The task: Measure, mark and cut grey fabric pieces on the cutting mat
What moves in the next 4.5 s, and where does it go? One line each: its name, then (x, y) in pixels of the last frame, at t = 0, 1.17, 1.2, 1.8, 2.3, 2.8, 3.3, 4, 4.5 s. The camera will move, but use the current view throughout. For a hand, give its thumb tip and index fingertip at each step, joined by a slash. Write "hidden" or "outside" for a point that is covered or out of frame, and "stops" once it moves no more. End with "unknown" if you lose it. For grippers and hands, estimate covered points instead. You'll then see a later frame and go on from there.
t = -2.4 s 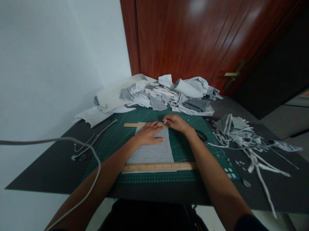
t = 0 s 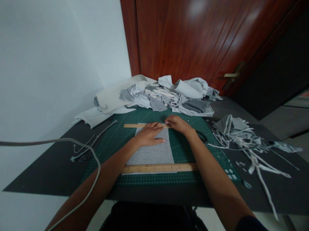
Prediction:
small marking chalk: (167, 124) (167, 124) (167, 124) (166, 124) (166, 124) (167, 124) (166, 124) (174, 112) hidden
right hand: (168, 122)/(164, 125) (168, 123)/(165, 125) (168, 123)/(165, 125) (168, 123)/(164, 125) (167, 124)/(165, 126) (169, 121)/(165, 123) (168, 122)/(165, 125) (167, 112)/(170, 113) (168, 129)/(169, 126)

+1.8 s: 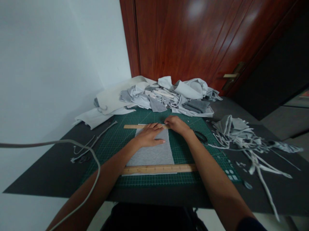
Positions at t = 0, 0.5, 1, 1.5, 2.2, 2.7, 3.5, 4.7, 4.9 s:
grey fabric piece: (152, 151) (152, 151) (152, 151) (152, 151) (152, 151) (152, 151) (152, 151) (143, 151) (143, 151)
wide wooden ruler: (159, 169) (159, 169) (159, 169) (159, 169) (159, 169) (159, 169) (159, 169) (159, 162) (159, 161)
narrow wooden ruler: (147, 126) (147, 126) (147, 126) (147, 126) (147, 126) (149, 127) (150, 125) (154, 121) (154, 121)
small marking chalk: (166, 124) (166, 125) (167, 124) (166, 125) (174, 112) hidden hidden hidden hidden
left hand: (165, 142)/(166, 131) (165, 142)/(166, 131) (165, 142)/(165, 131) (165, 142)/(165, 130) (165, 142)/(165, 130) (165, 143)/(165, 130) (164, 143)/(167, 133) (156, 139)/(154, 126) (156, 138)/(151, 126)
right hand: (167, 124)/(164, 126) (167, 124)/(164, 126) (169, 122)/(165, 124) (168, 123)/(165, 125) (166, 113)/(170, 114) (167, 130)/(169, 127) (168, 125)/(169, 124) (156, 163)/(153, 153) (155, 163)/(156, 156)

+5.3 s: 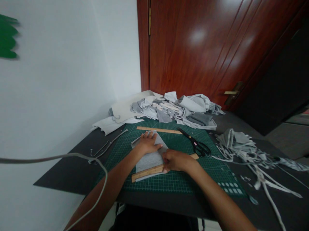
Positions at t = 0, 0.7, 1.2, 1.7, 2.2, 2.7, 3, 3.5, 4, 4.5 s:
grey fabric piece: (150, 157) (151, 152) (146, 155) (141, 158) (140, 160) (148, 182) (149, 185) (148, 188) (148, 186) (148, 186)
wide wooden ruler: (166, 167) (179, 165) (177, 163) (176, 165) (183, 161) (163, 164) (159, 168) (166, 170) (163, 170) (162, 169)
left hand: (162, 146)/(157, 135) (155, 146)/(148, 135) (149, 149)/(137, 140) (144, 152)/(133, 142) (147, 158)/(132, 145) (162, 175)/(136, 160) (159, 178)/(138, 163) (138, 176)/(133, 159) (139, 176)/(129, 158) (136, 169)/(131, 156)
right hand: (166, 174)/(165, 165) (177, 169)/(176, 159) (181, 168)/(178, 161) (180, 169)/(178, 164) (186, 164)/(184, 161) (162, 166)/(161, 165) (156, 171)/(156, 170) (168, 176)/(162, 168) (151, 168)/(152, 166) (149, 167)/(151, 166)

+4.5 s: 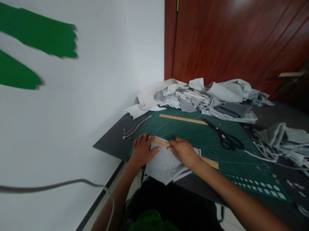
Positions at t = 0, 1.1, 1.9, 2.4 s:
left hand: (158, 148)/(153, 137) (160, 149)/(163, 143) (183, 166)/(178, 148) (177, 156)/(177, 147)
right hand: (169, 148)/(171, 147) (197, 165)/(192, 148) (201, 162)/(196, 147) (198, 151)/(198, 152)

